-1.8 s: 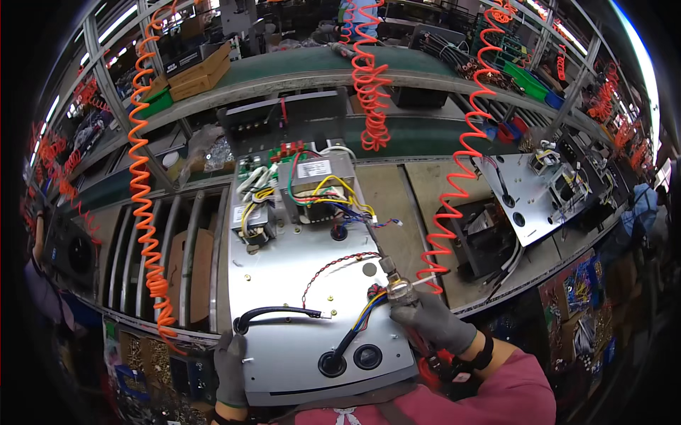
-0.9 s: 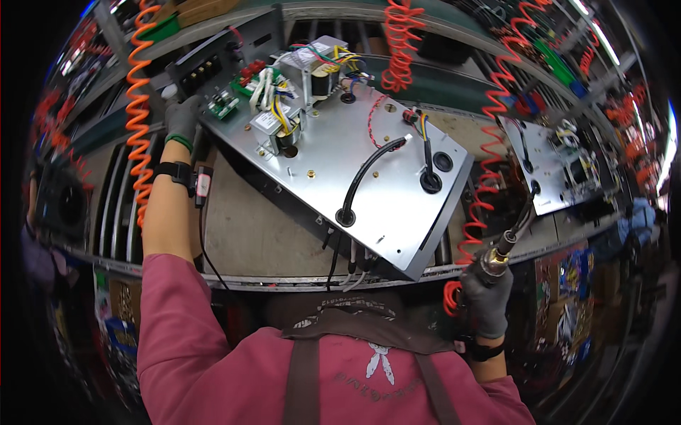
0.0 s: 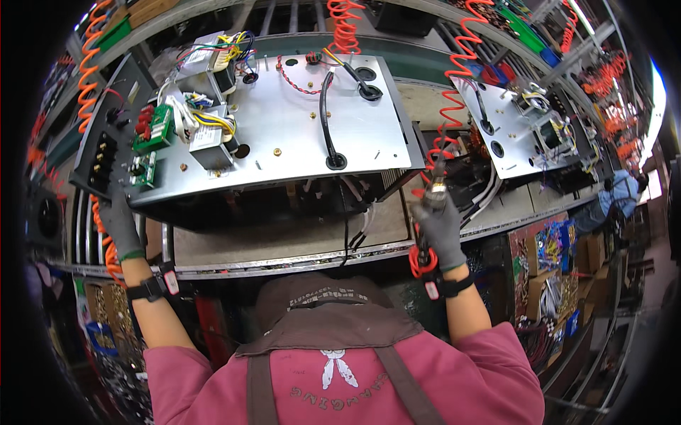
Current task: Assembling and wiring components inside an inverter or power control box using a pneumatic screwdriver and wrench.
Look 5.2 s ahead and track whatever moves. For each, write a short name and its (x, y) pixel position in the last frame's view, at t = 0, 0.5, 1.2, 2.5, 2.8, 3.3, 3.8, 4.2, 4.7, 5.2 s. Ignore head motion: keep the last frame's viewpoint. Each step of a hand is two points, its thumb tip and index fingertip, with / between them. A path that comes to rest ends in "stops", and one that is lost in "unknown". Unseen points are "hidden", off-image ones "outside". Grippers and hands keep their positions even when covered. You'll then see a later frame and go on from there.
pneumatic screwdriver: (435, 194) (401, 219) (389, 206) (389, 206) (389, 206) (389, 206) (389, 206) (389, 206) (389, 206) hidden
left hand: (117, 186)/(113, 179) (138, 150)/(135, 151) (285, 110)/(284, 111) (221, 265)/(226, 266) (245, 292)/(243, 294) (260, 288)/(253, 283) (357, 263)/(351, 253) (284, 309)/(280, 305) (255, 346)/(251, 343) (152, 380)/(156, 379)
right hand: (412, 206)/(423, 194) (389, 229)/(403, 218) (400, 247)/(410, 241) (534, 279)/(533, 278) (532, 254)/(533, 254) (536, 251)/(537, 250) (533, 289)/(534, 286) (453, 235)/(449, 227) (490, 253)/(488, 246) (443, 259)/(439, 255)

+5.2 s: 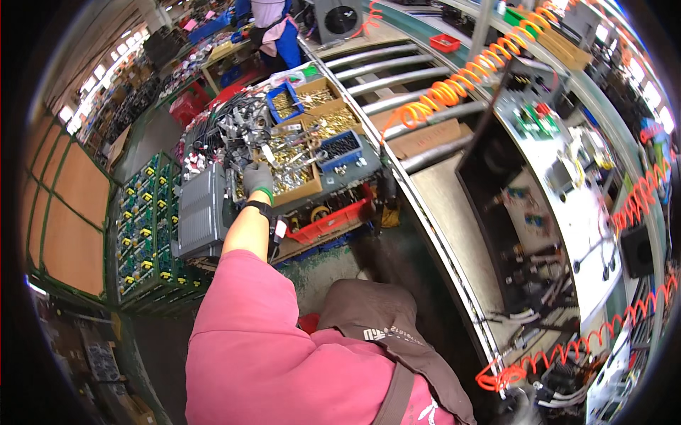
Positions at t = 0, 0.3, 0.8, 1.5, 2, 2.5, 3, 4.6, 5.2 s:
bent metal busbar with black wired sensor: hidden hidden (238, 115) (240, 100) (247, 72) (283, 128) (359, 151) (476, 246) (458, 216)
bent metal busbar with black wire: hidden hidden hidden hidden hidden hidden hidden (363, 292) (297, 114)
left hand: (261, 162)/(261, 166) (258, 159)/(250, 166) (214, 99)/(220, 100) (212, 91)/(213, 86) (229, 79)/(233, 73) (289, 178)/(282, 165) (208, 249)/(219, 256) (342, 287)/(340, 286) (253, 110)/(258, 97)
right hand: (521, 394)/(520, 390) (514, 298)/(507, 300) (478, 255)/(476, 264) (447, 233)/(442, 231) (412, 205)/(406, 206) (293, 149)/(280, 157) (348, 173)/(365, 175) (474, 252)/(471, 255) (418, 240)/(420, 236)

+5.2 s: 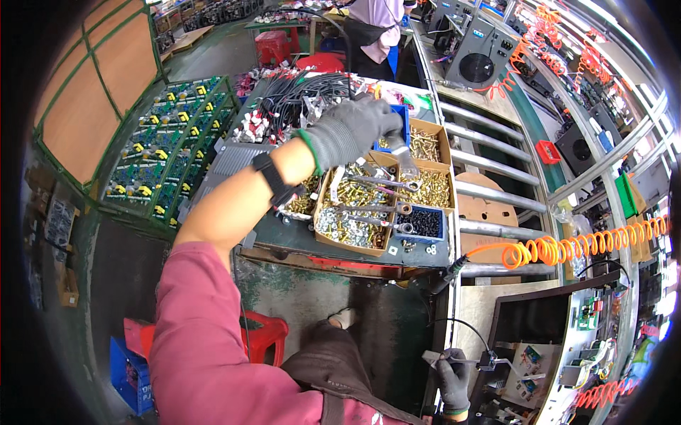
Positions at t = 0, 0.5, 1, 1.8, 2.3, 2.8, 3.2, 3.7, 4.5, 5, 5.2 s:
bent metal busbar with black wired sensor: (485, 361) (488, 367) (499, 348) (473, 329) (477, 335) (471, 361) (515, 331) (483, 335) (482, 367) (480, 371) (483, 388)
bent metal busbar with black wire: (402, 154) (374, 164) hidden hidden hidden hidden hidden hidden hidden hidden hidden
red plastic stool: (253, 338) (253, 338) (238, 350) (405, 359) hidden hidden hidden hidden hidden hidden hidden
white-sleeved cables with ring terminals: hidden hidden hidden hidden outside outside (474, 418) (500, 418) outside outside outside
left hand: (374, 136)/(390, 125) (309, 355)/(309, 351) (279, 372)/(279, 368) (365, 332)/(358, 331) (429, 346)/(432, 346) (458, 378)/(456, 378) (511, 349)/(507, 346) (475, 360)/(475, 356) (469, 397)/(477, 391) (475, 400)/(475, 395) (472, 410)/(474, 405)
right hand: (440, 360)/(444, 357) (461, 368)/(463, 364) (469, 362)/(473, 353) (445, 351)/(446, 345) (444, 361)/(443, 353) outside (471, 420)/(471, 418) (487, 409)/(477, 411) (507, 405)/(502, 406) outside outside/(461, 421)

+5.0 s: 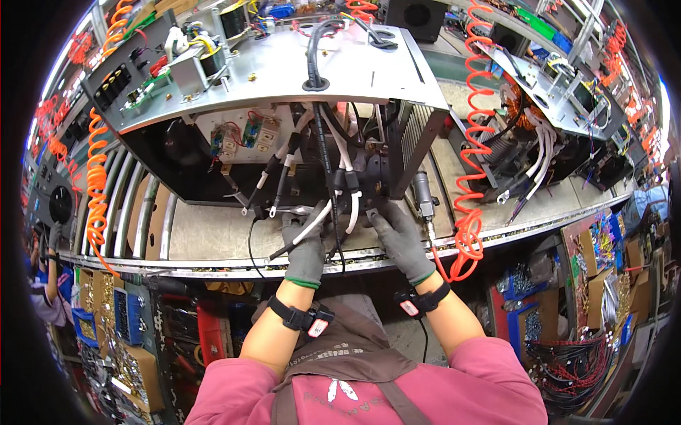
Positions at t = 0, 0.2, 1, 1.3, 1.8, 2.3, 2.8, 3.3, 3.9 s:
bent metal busbar with black wired sensor: (268, 211) (277, 208) (275, 213) (262, 217) (263, 219) (252, 225) stops
left hand: (319, 203)/(313, 203) (322, 211)/(317, 209) (336, 232)/(324, 219) (338, 232)/(321, 218) (332, 239)/(316, 225) (322, 251)/(296, 230) (313, 257)/(290, 238) (314, 265)/(285, 240) (314, 266)/(286, 239)
right hand: (374, 216)/(370, 211) (357, 217)/(352, 217) (348, 229)/(344, 221) (356, 228)/(357, 221) (347, 243)/(343, 231) (338, 221)/(335, 217) (313, 233)/(312, 237) (304, 244)/(302, 245) (314, 262)/(297, 254)

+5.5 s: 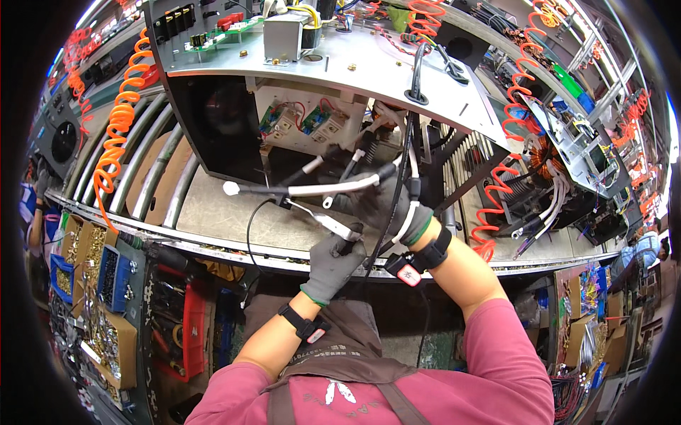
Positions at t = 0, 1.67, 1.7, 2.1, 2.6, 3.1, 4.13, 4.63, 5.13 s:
bent metal busbar with black wired sensor: (293, 204) (329, 200) (329, 197) (336, 176) (340, 175) (335, 172) (324, 176) (315, 175) (325, 174)
white-sleeved cables with ring terminals: (378, 175) (396, 197) stops
left hand: (360, 248)/(359, 236) (414, 221)/(407, 218) (414, 223)/(407, 220) (412, 206)/(404, 204) (405, 195)/(402, 187) (410, 201)/(401, 191) (379, 194)/(380, 189) (386, 207)/(381, 200) (385, 198)/(394, 197)
right hand: (356, 186)/(340, 175) (365, 194)/(364, 187) (366, 193)/(365, 187) (372, 184)/(370, 175) (376, 180)/(372, 170) (373, 179)/(375, 173) (362, 185)/(346, 169) (356, 184)/(346, 171) (382, 196)/(377, 187)

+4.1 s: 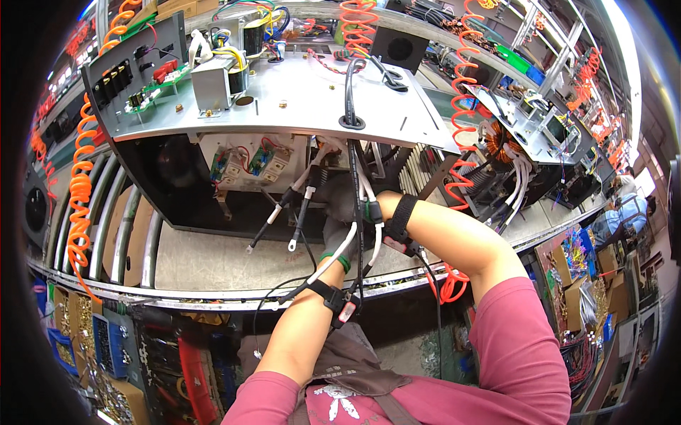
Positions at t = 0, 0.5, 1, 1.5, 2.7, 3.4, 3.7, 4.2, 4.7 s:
pneumatic screwdriver: hidden hidden hidden hidden (430, 228) (415, 218) (412, 258) (403, 331) (356, 327)
white-sleeved cables with ring terminals: (356, 223) (356, 223) (356, 223) (356, 223) (312, 203) (306, 168) (302, 185) (248, 238) (248, 238)
left hand: (349, 215)/(350, 210) (358, 227)/(353, 220) (356, 218)/(364, 215) (349, 221)/(356, 218) (267, 253)/(255, 205) (281, 191)/(278, 158) (286, 216)/(277, 182) (367, 347)/(366, 330) (330, 371)/(325, 353)
right hand: (330, 211)/(312, 198) (325, 211)/(313, 200) (352, 218)/(345, 210) (346, 222)/(345, 221) (280, 218)/(332, 181) (411, 213)/(421, 204) (405, 220)/(410, 214) (404, 336)/(398, 316) (403, 304)/(383, 290)

